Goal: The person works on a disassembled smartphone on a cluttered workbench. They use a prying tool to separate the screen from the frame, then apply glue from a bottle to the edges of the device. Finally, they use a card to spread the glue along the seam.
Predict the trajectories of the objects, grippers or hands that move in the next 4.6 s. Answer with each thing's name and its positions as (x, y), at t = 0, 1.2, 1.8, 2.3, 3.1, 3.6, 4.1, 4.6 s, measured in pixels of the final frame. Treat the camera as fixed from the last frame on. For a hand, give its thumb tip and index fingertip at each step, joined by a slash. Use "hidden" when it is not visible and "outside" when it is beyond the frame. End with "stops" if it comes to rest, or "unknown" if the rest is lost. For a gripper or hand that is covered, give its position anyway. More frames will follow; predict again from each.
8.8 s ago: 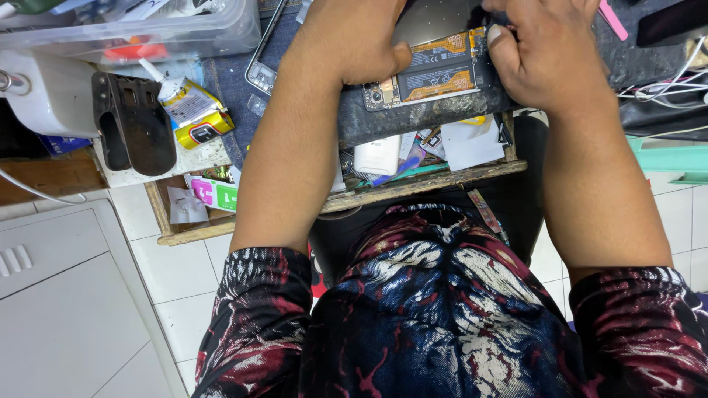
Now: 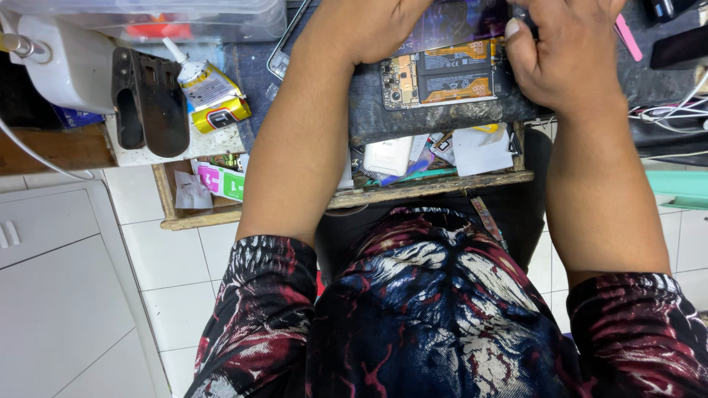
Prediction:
loose black display panel: (448, 22) (435, 23) (444, 68) (450, 102) stops
right hand: (533, 42)/(522, 13) (509, 43)/(498, 16) (506, 63)/(509, 50) (567, 205)/(568, 199) outside outside (584, 240)/(593, 235) (532, 188)/(540, 168)

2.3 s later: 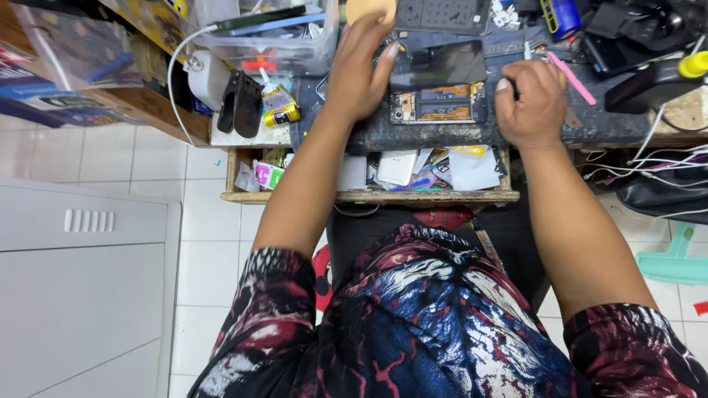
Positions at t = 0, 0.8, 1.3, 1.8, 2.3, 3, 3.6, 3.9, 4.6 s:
right hand: (492, 61)/(490, 50) outside outside (473, 34)/(473, 15) (471, 72)/(475, 46) (467, 48)/(466, 41) (531, 59)/(531, 53) (545, 71)/(546, 62) (501, 59)/(505, 53)

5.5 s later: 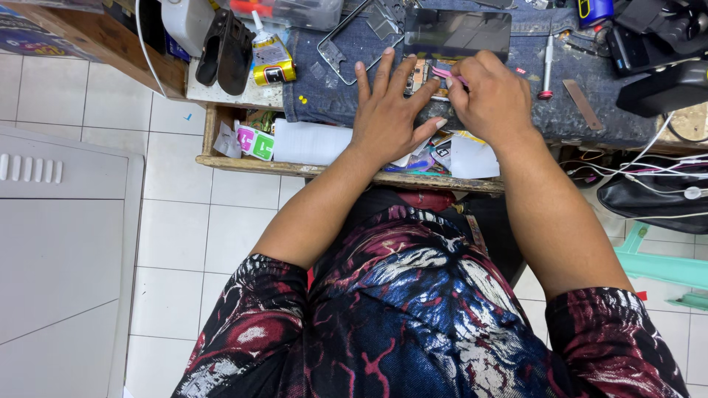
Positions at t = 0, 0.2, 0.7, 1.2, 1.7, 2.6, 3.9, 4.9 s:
pink tweezers: (446, 75) (447, 75) (442, 77) (432, 83) (457, 100) hidden hidden hidden
left hand: (441, 122)/(436, 81) (443, 123)/(437, 83) (442, 126)/(436, 84) (437, 130)/(429, 88) (438, 135)/(430, 92) (490, 143)/(490, 92) (508, 145)/(507, 92) (507, 144)/(510, 92)
right hand: (452, 81)/(458, 76) (452, 83)/(459, 77) (448, 84)/(454, 80) (437, 88)/(443, 85) (458, 101)/(466, 98) (597, 26)/(588, 24) (678, 14)/(615, 11) (669, 16)/(618, 14)

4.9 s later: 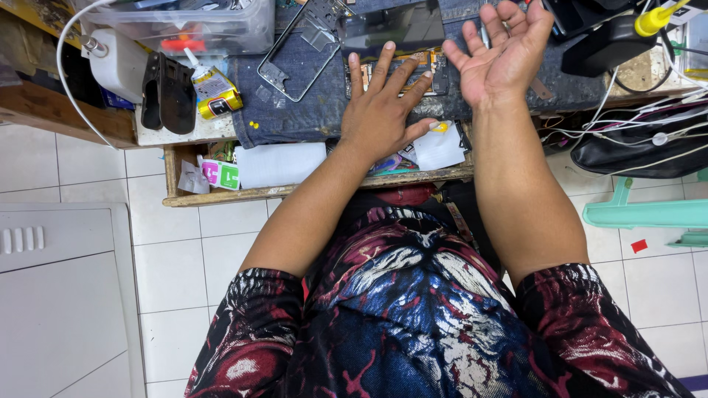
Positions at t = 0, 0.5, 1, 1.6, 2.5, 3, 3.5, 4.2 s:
loose black display panel: (392, 28) (385, 33) (394, 31) (387, 4) outside outside outside outside
left hand: (437, 126)/(429, 76) (411, 124)/(409, 92) (402, 130)/(400, 99) (409, 134)/(407, 109) (394, 125)/(393, 104) (377, 110)/(373, 90) (373, 129)/(367, 118) (306, 177)/(296, 154)
right hand: outside (385, 62)/outside (376, 68)/outside unknown

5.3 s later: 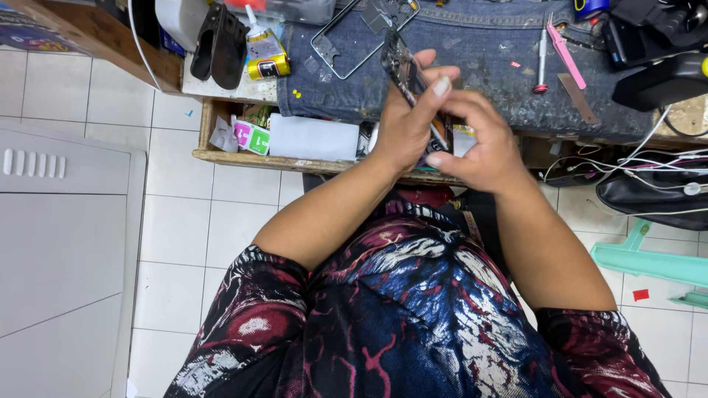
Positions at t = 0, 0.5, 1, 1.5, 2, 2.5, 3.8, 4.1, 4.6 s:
smartphone with exposed battery: (418, 94) (454, 85) (449, 88) (447, 104) (440, 109) (430, 116) (369, 57) (394, 70) (394, 75)
flat metal prying blade: (576, 97) (576, 97) (576, 97) (576, 97) (576, 97) (576, 97) (555, 95) (535, 109) (486, 74)
left hand: (442, 87)/(433, 58) (460, 109)/(448, 74) (450, 104)/(443, 72) (442, 118)/(437, 83) (435, 121)/(431, 85) (428, 125)/(426, 89) (388, 63)/(381, 37) (406, 68)/(400, 44) (404, 59)/(400, 34)
right hand: (440, 147)/(447, 107) (482, 127)/(469, 118) (473, 122)/(471, 110) (479, 122)/(476, 120) (471, 129)/(470, 127) (462, 139)/(458, 139) (558, 116)/(568, 112) (540, 125)/(555, 127) (489, 92)/(494, 78)

